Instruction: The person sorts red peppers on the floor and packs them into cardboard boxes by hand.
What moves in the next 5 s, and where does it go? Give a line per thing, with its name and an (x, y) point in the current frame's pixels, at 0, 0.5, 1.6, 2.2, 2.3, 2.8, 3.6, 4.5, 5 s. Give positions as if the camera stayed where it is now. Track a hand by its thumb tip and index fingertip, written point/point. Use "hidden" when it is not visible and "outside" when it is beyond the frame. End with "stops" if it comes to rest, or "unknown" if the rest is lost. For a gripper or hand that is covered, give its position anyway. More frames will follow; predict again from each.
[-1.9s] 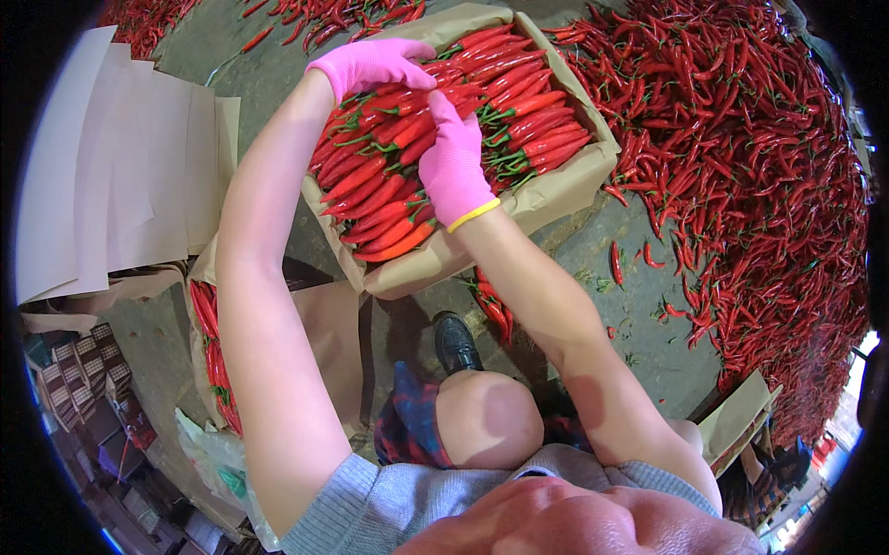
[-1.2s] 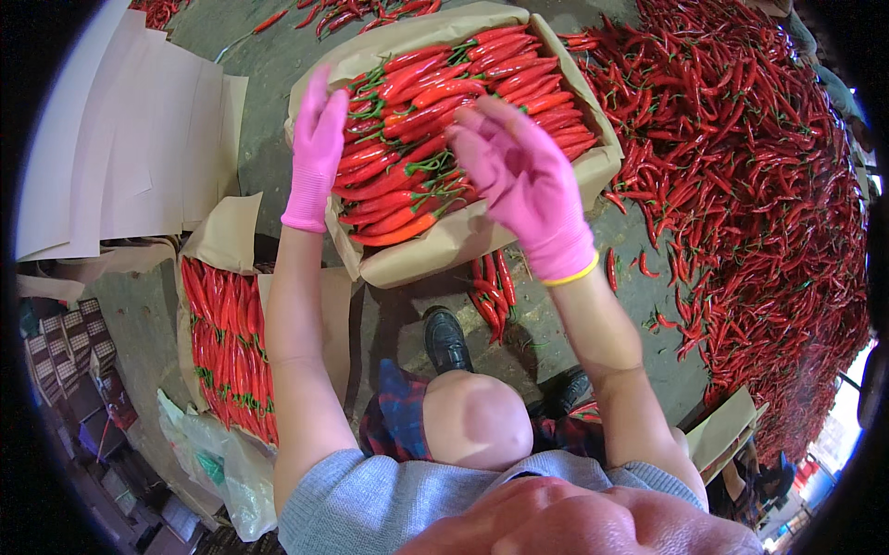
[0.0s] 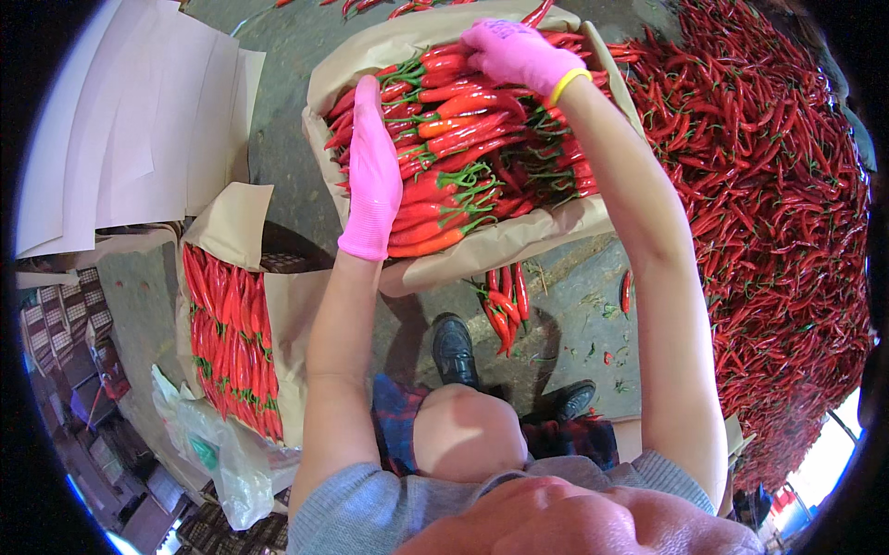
left hand: (364, 103)/(373, 80) (331, 114)/(360, 81) (387, 160)/(388, 138) (405, 153)/(399, 136) (395, 142)/(387, 123) (474, 141)/(475, 105) (404, 114)/(400, 81) (411, 101)/(397, 102) (369, 161)/(374, 139)
right hand: (472, 56)/(468, 48) (487, 121)/(500, 106) (519, 111)/(524, 103) (506, 95)/(505, 83) (545, 73)/(545, 64) (558, 31)/(552, 28) (474, 77)/(471, 59) (449, 71)/(438, 57) (469, 116)/(461, 100)

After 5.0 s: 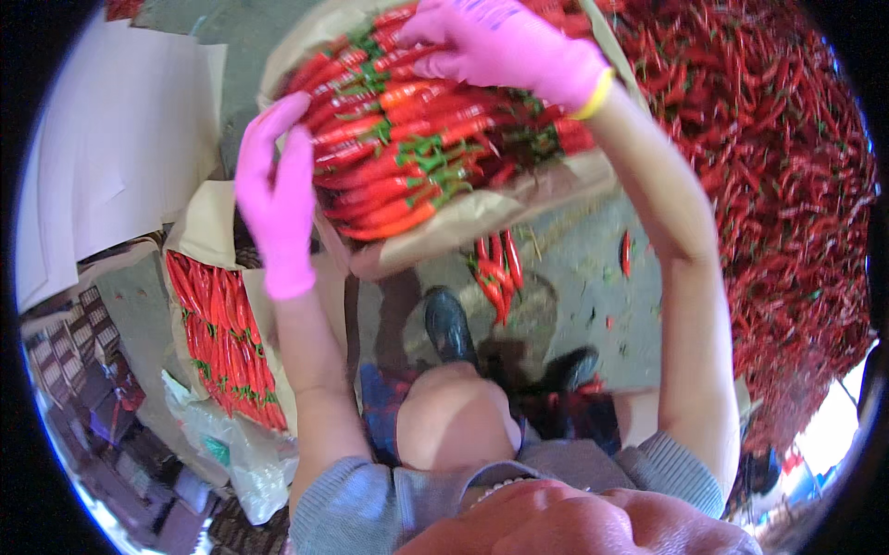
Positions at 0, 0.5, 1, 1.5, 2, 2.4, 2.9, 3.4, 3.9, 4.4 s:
handful of red peppers: (496, 275) (496, 275) (497, 270) (477, 286) (498, 271) (483, 246) (485, 269) (500, 268) (517, 273) (489, 161)
left hand: (305, 148)/(309, 122) (473, 277)/(479, 248) (489, 298)/(499, 295) (443, 302)/(455, 286) (462, 308)/(477, 296) (431, 275)/(441, 244) (473, 265)/(472, 243) (495, 278)/(496, 254) (503, 278)/(510, 244) (454, 177)/(463, 120)
right hand: (415, 77)/(406, 59) (511, 264)/(523, 255) (543, 275)/(547, 260) (540, 289)/(534, 281) (511, 244)/(526, 234) (512, 253)/(525, 240) (496, 312)/(498, 295) (504, 293)/(517, 254) (502, 284)/(520, 235) (504, 215)/(488, 208)

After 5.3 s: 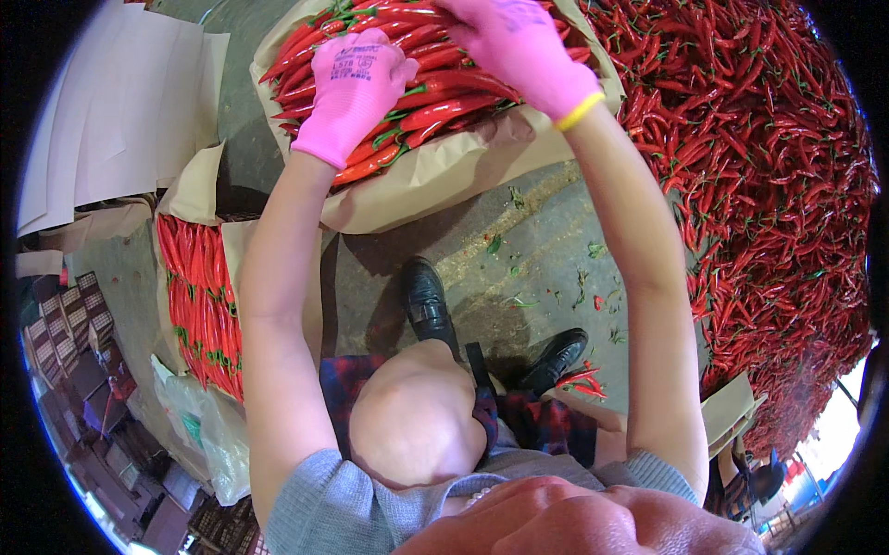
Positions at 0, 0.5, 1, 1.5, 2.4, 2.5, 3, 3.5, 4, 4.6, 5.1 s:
long red pepper: hidden (425, 22) (416, 18) (423, 17) (419, 12) (419, 15) (422, 5) (440, 7) (445, 9) hidden hidden
left hand: (409, 65)/(392, 60) (365, 104)/(358, 94) (388, 83)/(378, 64) (378, 90)/(369, 84) (378, 91)/(373, 82) (383, 91)/(377, 78) (392, 88)/(386, 83) (345, 115)/(345, 90) (387, 105)/(379, 100) (375, 93)/(368, 89) (410, 133)/(397, 122)
right hand: (462, 22)/(451, 8) (463, 89)/(460, 70) (430, 79)/(426, 58) (400, 81)/(401, 62) (408, 70)/(412, 54) (411, 73)/(414, 56) (416, 66)/(416, 54) (441, 69)/(436, 56) (431, 69)/(428, 65) outside (449, 80)/(441, 69)

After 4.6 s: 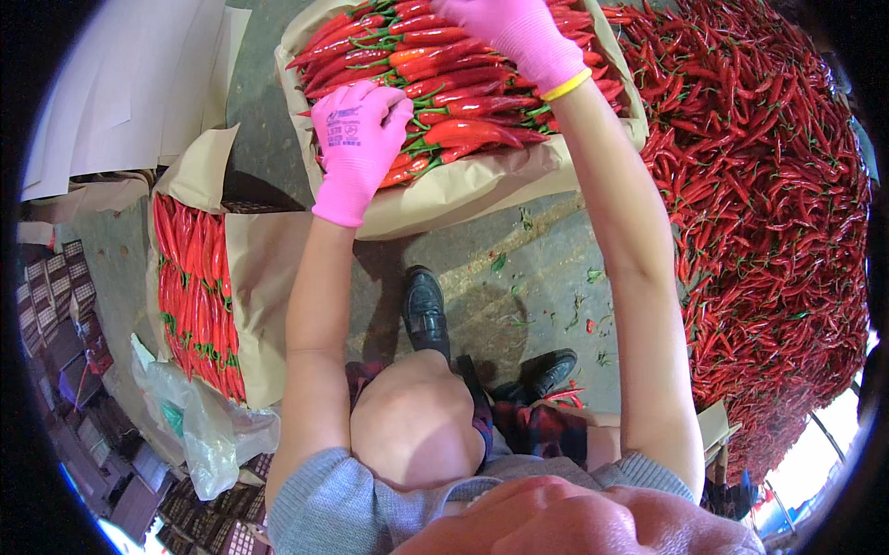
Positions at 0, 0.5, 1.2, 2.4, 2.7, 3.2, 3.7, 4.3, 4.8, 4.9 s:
left hand: (406, 101)/(398, 95) (437, 148)/(426, 135) (432, 152)/(426, 143) (334, 109)/(317, 71) (351, 118)/(335, 79) (344, 44)/(317, 18) (380, 52)/(366, 14) (353, 134)/(354, 101) (403, 169)/(414, 140) (401, 178)/(413, 150)
right hand: outside (482, 98)/(476, 86) (510, 148)/(516, 127) (481, 149)/(482, 141) (482, 153)/(485, 143) (480, 158)/(479, 141) (558, 71)/(550, 43) (457, 151)/(448, 134) (469, 148)/(464, 125) (515, 140)/(507, 116)

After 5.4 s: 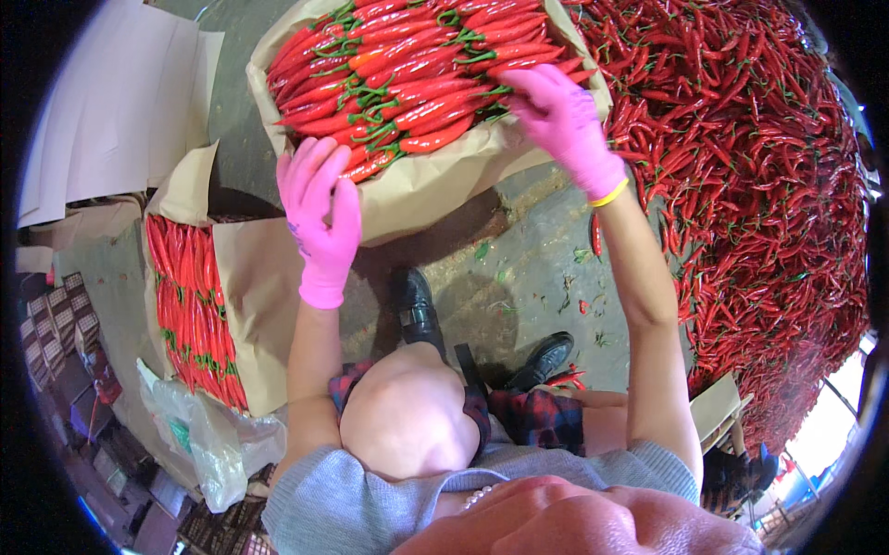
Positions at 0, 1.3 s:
left hand: (348, 178)/(350, 150) (248, 137)/(264, 121)
right hand: (511, 105)/(503, 78) (606, 45)/(580, 39)

